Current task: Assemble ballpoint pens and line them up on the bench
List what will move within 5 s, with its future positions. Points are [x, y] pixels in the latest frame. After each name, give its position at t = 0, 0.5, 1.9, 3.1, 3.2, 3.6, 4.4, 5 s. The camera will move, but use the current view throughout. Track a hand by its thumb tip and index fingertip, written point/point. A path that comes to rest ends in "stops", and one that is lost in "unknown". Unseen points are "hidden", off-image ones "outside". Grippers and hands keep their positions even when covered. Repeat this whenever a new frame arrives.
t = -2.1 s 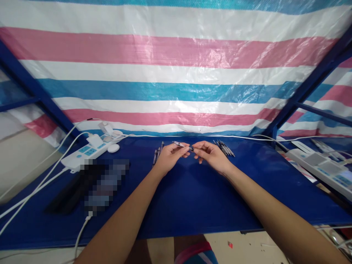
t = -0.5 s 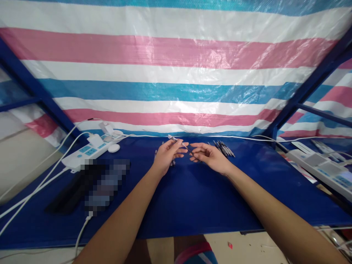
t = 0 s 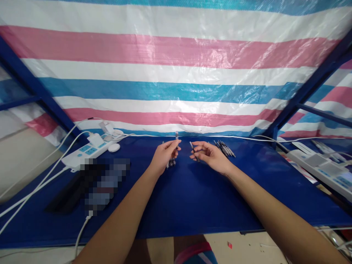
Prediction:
translucent pen barrel: [177, 142] [177, 146] [175, 145] [172, 144] [173, 145] [177, 151] [181, 148] [175, 151]
pen tip section with refill: [194, 151] [195, 151] [209, 148] stops
small dark pen part: hidden hidden hidden hidden hidden [184, 148] [190, 142] [179, 153]
left hand: [180, 141]/[182, 142] [180, 148]/[180, 148] [177, 147]/[177, 147] [174, 142]/[172, 148] [175, 143]/[174, 148] [182, 150]/[179, 150] [182, 141]/[181, 144] [173, 141]/[176, 141]
right hand: [195, 155]/[192, 145] [195, 154]/[192, 146] [207, 141]/[207, 137] [161, 185]/[164, 187] [164, 183]/[162, 186] [188, 148]/[185, 146] [191, 142]/[191, 140] [182, 155]/[178, 155]

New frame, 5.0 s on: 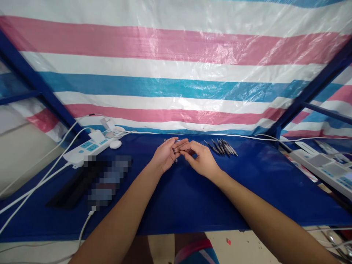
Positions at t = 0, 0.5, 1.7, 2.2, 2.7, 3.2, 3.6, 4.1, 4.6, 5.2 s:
translucent pen barrel: [177, 149] [174, 151] hidden hidden hidden hidden hidden hidden [179, 148] [174, 156]
small dark pen part: [181, 151] [178, 154] [179, 152] [187, 142] [186, 144] [184, 149] [184, 149] hidden hidden hidden
left hand: [175, 139]/[178, 139] [176, 141]/[178, 140] [182, 139]/[184, 140] [185, 146]/[188, 138] [185, 148]/[188, 142] [184, 154]/[191, 146] [186, 152]/[190, 148] [187, 143]/[189, 140] [181, 138]/[183, 142] [159, 145]/[157, 146]
right hand: [184, 153]/[180, 152] [182, 157]/[179, 158] [183, 154]/[176, 153] [191, 145]/[188, 143] [191, 148]/[186, 146] [188, 151]/[185, 148] [185, 150]/[187, 145] [193, 142]/[192, 138] [184, 154]/[183, 146] [182, 156]/[178, 156]

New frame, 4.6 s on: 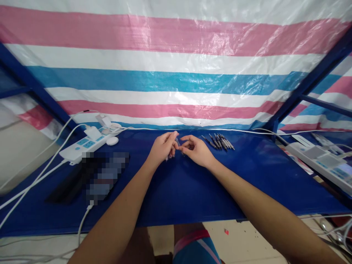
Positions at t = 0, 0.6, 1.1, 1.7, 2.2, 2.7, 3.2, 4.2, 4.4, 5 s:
translucent pen barrel: [175, 143] [170, 151] [170, 151] [170, 151] [170, 151] hidden hidden hidden hidden hidden
translucent pen barrel: hidden [161, 140] [161, 140] [161, 140] [160, 137] [174, 133] stops
pen tip section with refill: hidden hidden hidden hidden [161, 152] [186, 136] stops
left hand: [177, 133]/[180, 137] [156, 141]/[154, 142] [157, 142]/[156, 139] [154, 144]/[150, 141] [160, 131]/[163, 130] [177, 136]/[175, 132] stops
right hand: [180, 149]/[180, 141] [179, 152]/[175, 152] [176, 156]/[171, 150] [174, 160]/[170, 153] [177, 146]/[174, 144] [188, 133]/[187, 136] [188, 133]/[188, 136] [187, 136]/[188, 132] [189, 132]/[186, 135] [188, 133]/[186, 138]

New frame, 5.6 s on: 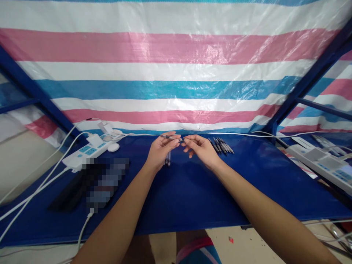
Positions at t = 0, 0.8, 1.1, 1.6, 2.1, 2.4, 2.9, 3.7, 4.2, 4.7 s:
translucent pen barrel: [173, 138] [161, 134] [159, 139] [173, 141] [175, 149] [174, 156] stops
translucent pen barrel: hidden hidden hidden hidden hidden hidden hidden [150, 166] [147, 161] [175, 144]
pen tip section with refill: [146, 178] [146, 178] [146, 178] [146, 178] [146, 178] [146, 178] [146, 178] [146, 178] [142, 172] [188, 148]
left hand: [177, 141]/[175, 134] [167, 134]/[163, 132] [170, 134]/[166, 135] [179, 143]/[175, 130] [179, 150]/[178, 150] [175, 149]/[175, 149] [165, 143]/[166, 143] [156, 151]/[151, 143] [156, 152]/[153, 146] [173, 142]/[173, 139]
right hand: [184, 142]/[184, 141] [187, 142]/[189, 139] [187, 142]/[188, 139] [189, 139]/[190, 139] [187, 142]/[190, 124] [185, 144]/[186, 128] [190, 142]/[196, 140] [205, 146]/[206, 140] [197, 143]/[197, 141] [186, 142]/[186, 148]

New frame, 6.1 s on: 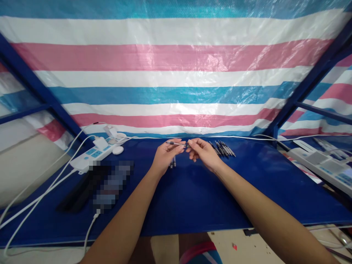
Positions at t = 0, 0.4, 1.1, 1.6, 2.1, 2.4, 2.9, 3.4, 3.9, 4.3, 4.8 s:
translucent pen barrel: [175, 144] [175, 144] [175, 143] [174, 143] [173, 142] [169, 140] [166, 140] [177, 146] [177, 150] [178, 159] [177, 159]
pen tip section with refill: [189, 146] [189, 146] [190, 145] [189, 144] [188, 145] [188, 143] [187, 140] [188, 139] [188, 139] [188, 140] [186, 145]
left hand: [183, 147]/[181, 141] [184, 147]/[181, 140] [183, 146]/[179, 141] [183, 146]/[179, 140] [181, 144]/[178, 139] [176, 141]/[172, 136] [170, 139]/[169, 137] [180, 145]/[180, 146] [180, 145]/[178, 143] [181, 149]/[179, 145] [180, 144]/[180, 136]
right hand: [189, 142]/[189, 146] [187, 147]/[189, 145] [186, 148]/[189, 146] [188, 145]/[188, 146] [187, 146]/[189, 146] [188, 146]/[191, 145] [191, 144]/[193, 143] [192, 142]/[193, 142] [193, 141]/[193, 141] [192, 142]/[193, 142] [189, 146]/[190, 146]

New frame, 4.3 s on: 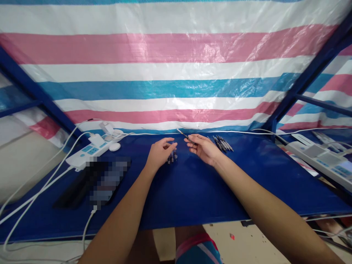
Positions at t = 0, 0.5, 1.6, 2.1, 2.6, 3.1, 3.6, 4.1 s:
pen tip section with refill: [184, 135] [182, 140] [182, 139] [180, 138] [176, 143] [188, 140] hidden hidden
left hand: [178, 144]/[176, 141] [176, 139]/[176, 132] [175, 138]/[172, 128] [175, 138]/[172, 128] [175, 140]/[172, 130] [170, 141]/[171, 137] [167, 141]/[169, 139] [166, 142]/[168, 140]
right hand: [189, 137]/[190, 137] [185, 141]/[187, 142] [185, 141]/[188, 140] [185, 142]/[189, 139] [180, 154]/[177, 145] [192, 152]/[188, 143] [196, 139]/[196, 137] [198, 135]/[199, 132]

